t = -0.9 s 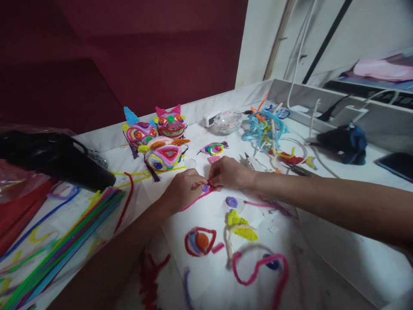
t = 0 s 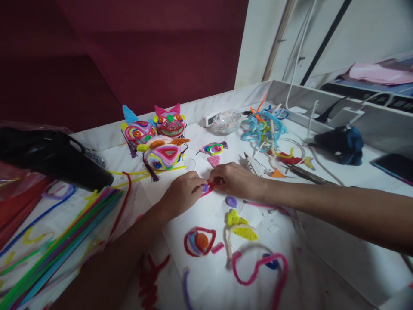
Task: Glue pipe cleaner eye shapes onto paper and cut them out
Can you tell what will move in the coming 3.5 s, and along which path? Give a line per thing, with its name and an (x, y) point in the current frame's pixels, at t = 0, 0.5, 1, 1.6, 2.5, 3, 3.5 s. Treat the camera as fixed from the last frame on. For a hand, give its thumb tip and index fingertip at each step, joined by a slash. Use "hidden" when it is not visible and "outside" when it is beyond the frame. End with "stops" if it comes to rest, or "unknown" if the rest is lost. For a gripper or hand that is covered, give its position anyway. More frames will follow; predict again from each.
large black-handled scissors: (316, 178) (316, 178) (316, 178) (316, 178) (327, 184) (364, 201) (351, 194)
small red pipe cleaner piece: (210, 184) (209, 183) (209, 173) (242, 189) (287, 159) (323, 150) (344, 158)
left hand: (198, 186)/(208, 186) (198, 186)/(207, 187) (205, 170)/(205, 176) (243, 187)/(229, 190) (283, 161)/(279, 164) (329, 153)/(309, 153) (352, 162)/(325, 161)
right hand: (218, 185)/(211, 187) (214, 184)/(209, 188) (212, 173)/(211, 176) (261, 184)/(255, 191) (390, 215)/(361, 184) (407, 226)/(411, 188) (404, 219)/(389, 185)

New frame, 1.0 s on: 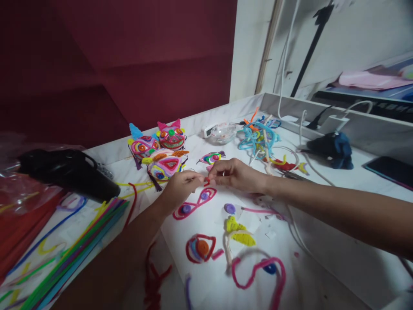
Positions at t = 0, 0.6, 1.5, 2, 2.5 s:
large black-handled scissors: (297, 177) (297, 177) (324, 188) (352, 203) (339, 197)
small red pipe cleaner piece: (207, 182) (234, 195) (274, 166) (303, 158) (321, 165)
left hand: (203, 179)/(204, 184) (236, 194)/(225, 197) (271, 169)/(268, 171) (307, 160)/(292, 161) (326, 168)/(306, 168)
right hand: (209, 181)/(209, 184) (250, 190)/(245, 196) (386, 217)/(355, 187) (393, 226)/(390, 189) (388, 219)/(372, 188)

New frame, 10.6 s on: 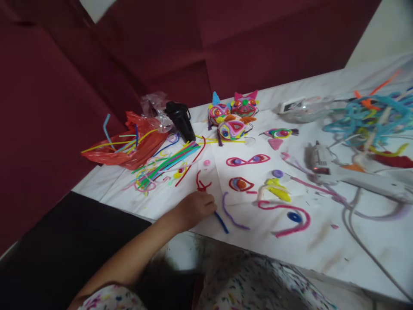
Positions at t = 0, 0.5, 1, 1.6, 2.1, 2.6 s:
large black-handled scissors: hidden hidden (334, 240) (343, 241) (340, 243) (339, 240)
short dark blue pipe cleaner: (221, 221) (223, 171) (257, 164) (268, 178) (269, 182) (237, 178)
left hand: (214, 207)/(211, 211) (216, 183)/(218, 180) (261, 178)/(249, 176) (268, 192)/(267, 188) (266, 195)/(270, 191) (234, 182)/(238, 178)

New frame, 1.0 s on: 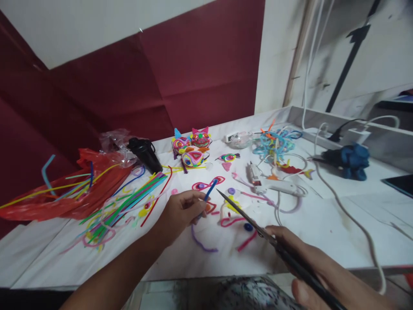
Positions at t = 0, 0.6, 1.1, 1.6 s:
short dark blue pipe cleaner: (210, 190) (221, 200) (224, 204) (202, 204)
left hand: (213, 202)/(208, 201) (222, 213)/(224, 209) (222, 216)/(226, 211) (199, 209)/(203, 204)
right hand: (289, 287)/(263, 235) (268, 258)/(265, 254) (262, 251)/(255, 244) (263, 246)/(262, 246)

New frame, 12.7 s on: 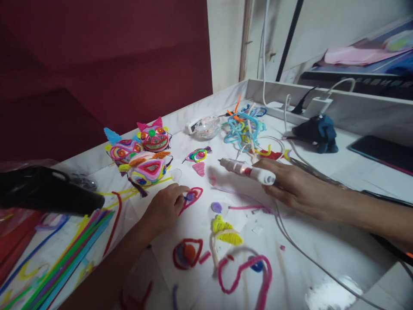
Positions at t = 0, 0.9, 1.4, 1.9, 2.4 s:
white hot glue gun: (248, 171) (238, 176) (237, 169) stops
left hand: (180, 197)/(191, 192) (188, 189)/(195, 184) (191, 194)/(192, 176) (191, 193)/(187, 175) (190, 190)/(183, 176)
right hand: (266, 183)/(252, 182) (239, 185)/(229, 189) (198, 190)/(191, 195) (192, 194)/(189, 196) (196, 188)/(195, 193)

